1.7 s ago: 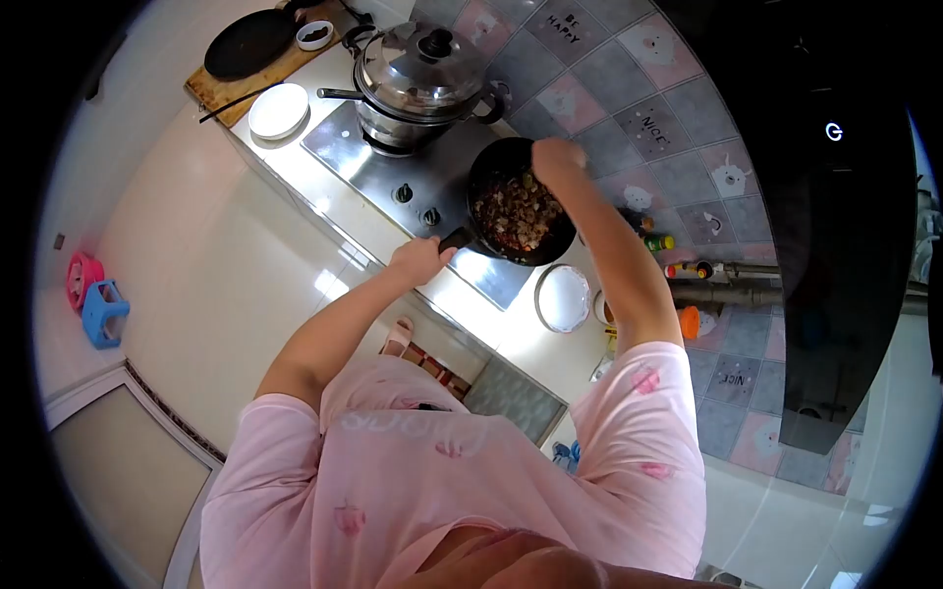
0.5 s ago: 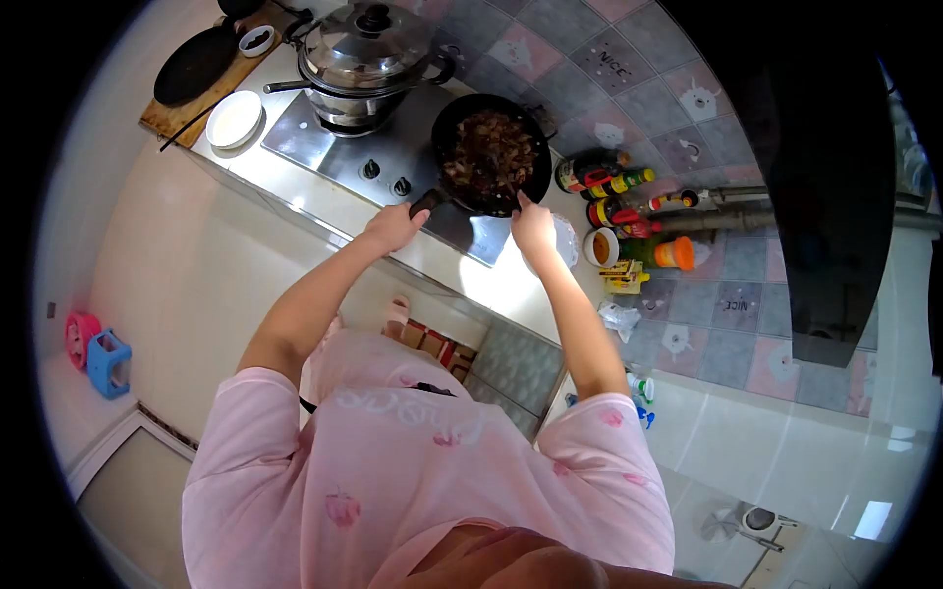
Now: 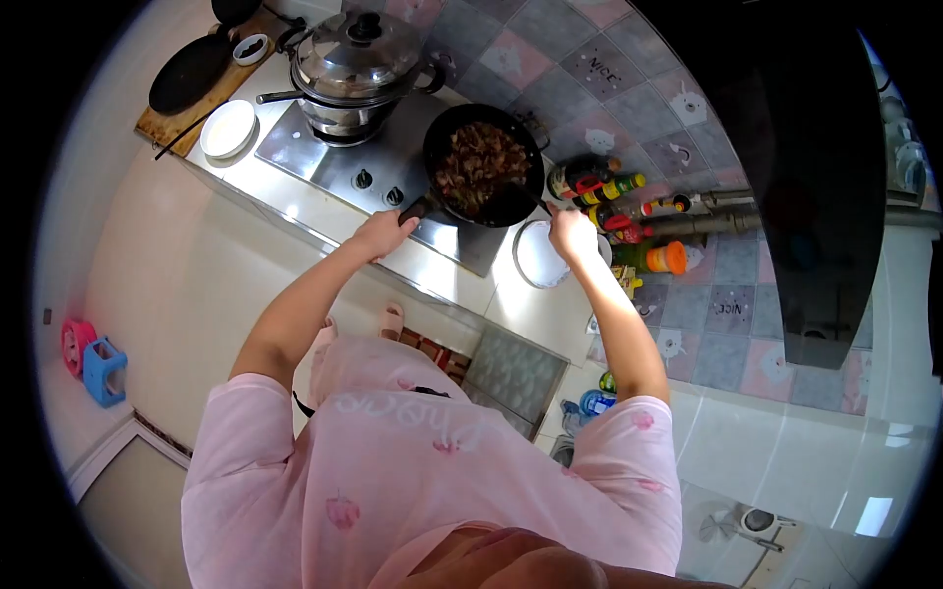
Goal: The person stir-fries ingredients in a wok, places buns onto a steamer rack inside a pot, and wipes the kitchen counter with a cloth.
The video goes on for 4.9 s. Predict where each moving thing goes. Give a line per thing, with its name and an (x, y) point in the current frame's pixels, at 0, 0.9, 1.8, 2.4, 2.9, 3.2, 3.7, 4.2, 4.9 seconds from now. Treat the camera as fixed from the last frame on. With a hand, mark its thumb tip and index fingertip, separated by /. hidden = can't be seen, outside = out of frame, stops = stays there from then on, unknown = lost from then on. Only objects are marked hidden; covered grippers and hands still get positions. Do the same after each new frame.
metal spatula with black handle: (528, 197) (557, 178) (511, 199) (511, 182) (489, 221) stops
left hand: (416, 220)/(397, 231) (412, 216)/(397, 228) (414, 216)/(396, 226) (416, 215)/(396, 225) (430, 238)/(443, 204) (541, 407)/(570, 396) (575, 424)/(584, 423) (534, 389)/(552, 385) (403, 209)/(400, 192)
right hand: (558, 224)/(553, 211) (568, 192)/(568, 202) (528, 226)/(533, 209) (514, 219)/(524, 200) (505, 303)/(528, 293) (509, 431)/(531, 428) (576, 429)/(594, 426) (560, 440)/(571, 440) (446, 429)/(460, 424)

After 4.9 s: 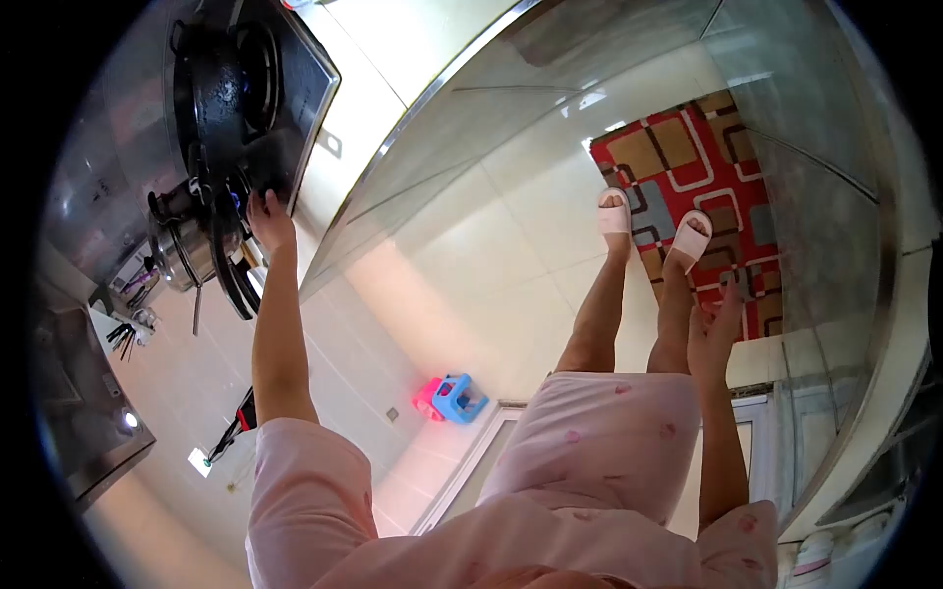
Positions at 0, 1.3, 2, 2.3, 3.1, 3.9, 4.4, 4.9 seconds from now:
metal spatula with black handle: (196, 145) (196, 145) (196, 145) (196, 145) (112, 199) (132, 182) (128, 174) (87, 220)
left hand: (269, 192)/(257, 191) (293, 350)/(253, 329) (199, 357)/(190, 350) (206, 275)/(223, 270) (203, 277)/(219, 263) stops

